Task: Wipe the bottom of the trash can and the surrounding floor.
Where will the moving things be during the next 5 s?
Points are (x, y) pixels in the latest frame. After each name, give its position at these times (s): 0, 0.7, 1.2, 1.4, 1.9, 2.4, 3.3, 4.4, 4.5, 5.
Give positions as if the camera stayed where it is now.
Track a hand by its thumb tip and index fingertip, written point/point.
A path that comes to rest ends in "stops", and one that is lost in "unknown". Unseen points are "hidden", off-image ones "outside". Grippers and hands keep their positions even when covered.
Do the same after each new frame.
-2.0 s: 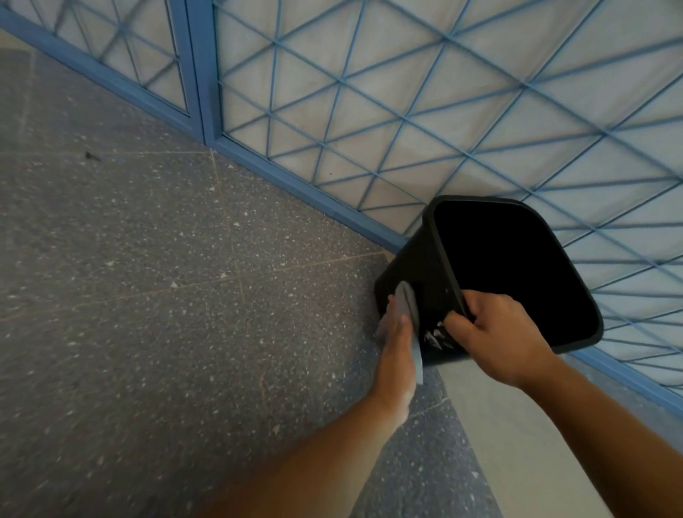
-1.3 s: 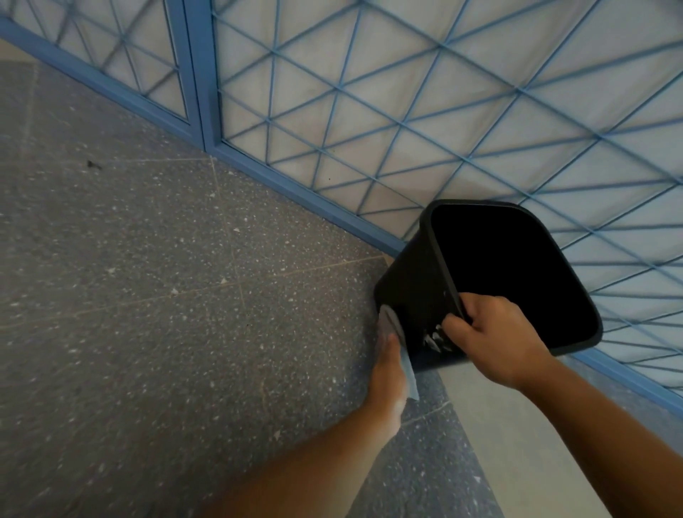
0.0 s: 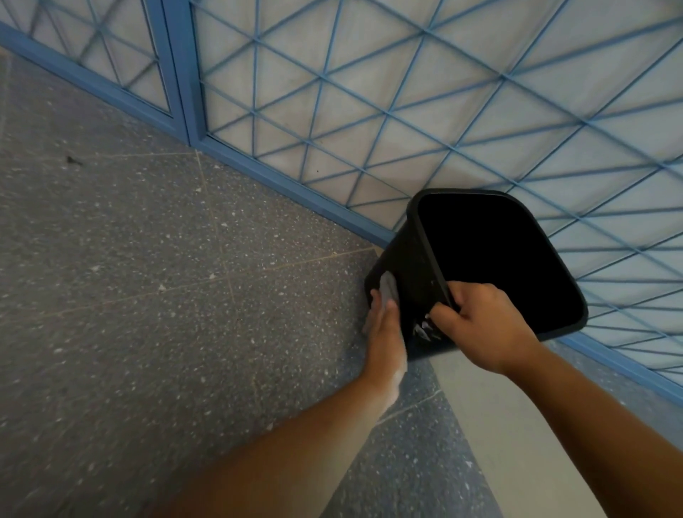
black plastic trash can: (467, 271) (469, 269) (468, 270) (468, 269) (468, 270) (471, 273) (472, 277) stops
gray cleaning cloth: (386, 299) (392, 297) (386, 335) (394, 315) (389, 326) (390, 338) (365, 321) (401, 270) (403, 280) (398, 285)
left hand: (390, 302)/(382, 282) (397, 305)/(387, 283) (382, 319)/(379, 312) (390, 317)/(383, 304) (384, 315)/(382, 309) (387, 329)/(381, 313) (355, 301)/(355, 308) (402, 270)/(407, 251) (401, 283)/(403, 260) (403, 294)/(406, 271)
right hand: (433, 308)/(453, 324) (429, 305)/(447, 319) (427, 304)/(446, 318) (428, 304)/(445, 318) (428, 305)/(449, 320) (429, 306)/(447, 320) (438, 262)/(427, 284) (416, 320)/(432, 334) (418, 322)/(434, 336) (423, 319)/(443, 339)

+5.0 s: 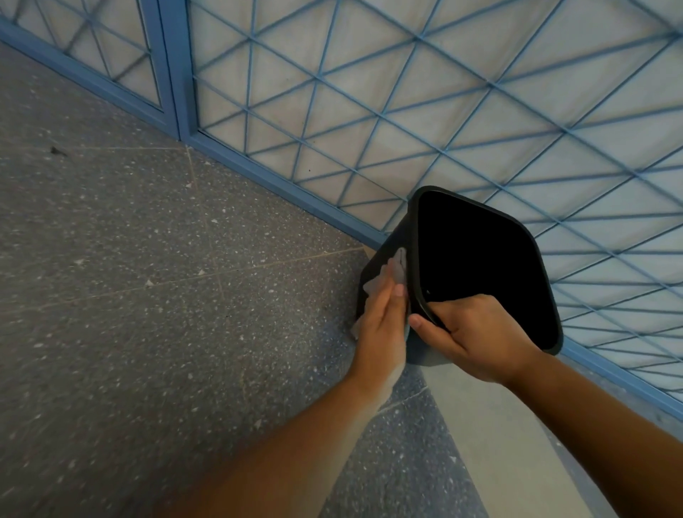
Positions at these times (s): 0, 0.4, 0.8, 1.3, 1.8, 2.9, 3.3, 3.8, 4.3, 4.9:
black plastic trash can: (459, 277) (460, 275) (456, 268) (456, 268) (455, 266) (451, 260) (451, 258) (450, 256) (451, 260) (446, 254)
gray cleaning cloth: (387, 283) (383, 282) (383, 272) (381, 268) (376, 265) (369, 262) (380, 259) (378, 250) (373, 247) (378, 245)
left hand: (393, 291)/(396, 270) (384, 290)/(386, 269) (386, 288)/(387, 262) (382, 284)/(385, 265) (377, 276)/(381, 262) (369, 268)/(372, 253) (380, 261)/(394, 254) (377, 257)/(394, 254) (372, 248)/(389, 247) (381, 255)/(401, 256)
right hand: (412, 314)/(431, 334) (413, 309)/(437, 331) (404, 298)/(426, 320) (402, 295)/(426, 317) (400, 293)/(423, 316) (395, 287)/(425, 310) (394, 284)/(422, 308) (394, 284)/(419, 307) (395, 282)/(420, 308) (395, 289)/(414, 311)

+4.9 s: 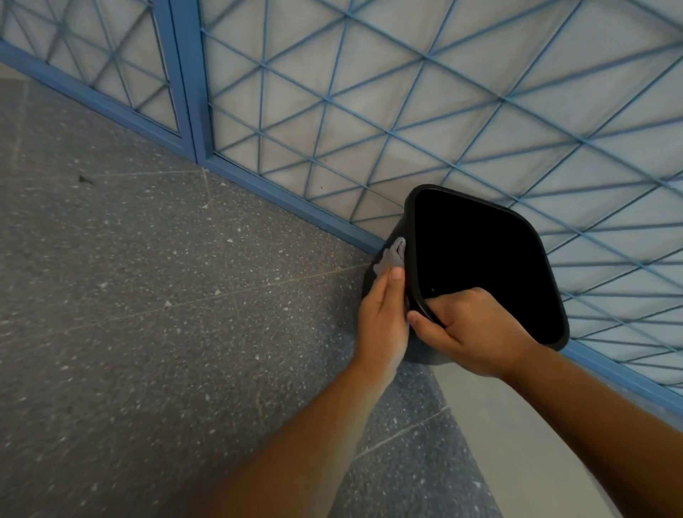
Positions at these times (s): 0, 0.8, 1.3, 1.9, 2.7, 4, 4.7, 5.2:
black plastic trash can: (462, 273) (458, 271) (464, 275) (460, 275) (444, 265) stops
gray cleaning cloth: (392, 264) (367, 275) (394, 287) (383, 243) (429, 142) (657, 383) (527, 371) (524, 358)
left hand: (395, 274)/(415, 273) (365, 270)/(375, 277) (390, 288)/(408, 280) (381, 221)/(394, 228) (412, 134)/(426, 102) (650, 333)/(651, 351) (508, 328)/(508, 346) (510, 356)/(503, 319)
right hand: (410, 311)/(431, 332) (409, 305)/(443, 329) (408, 304)/(439, 327) (401, 297)/(432, 315) (459, 199)/(459, 183) outside/(678, 370) (561, 362)/(559, 371) (542, 368)/(555, 350)

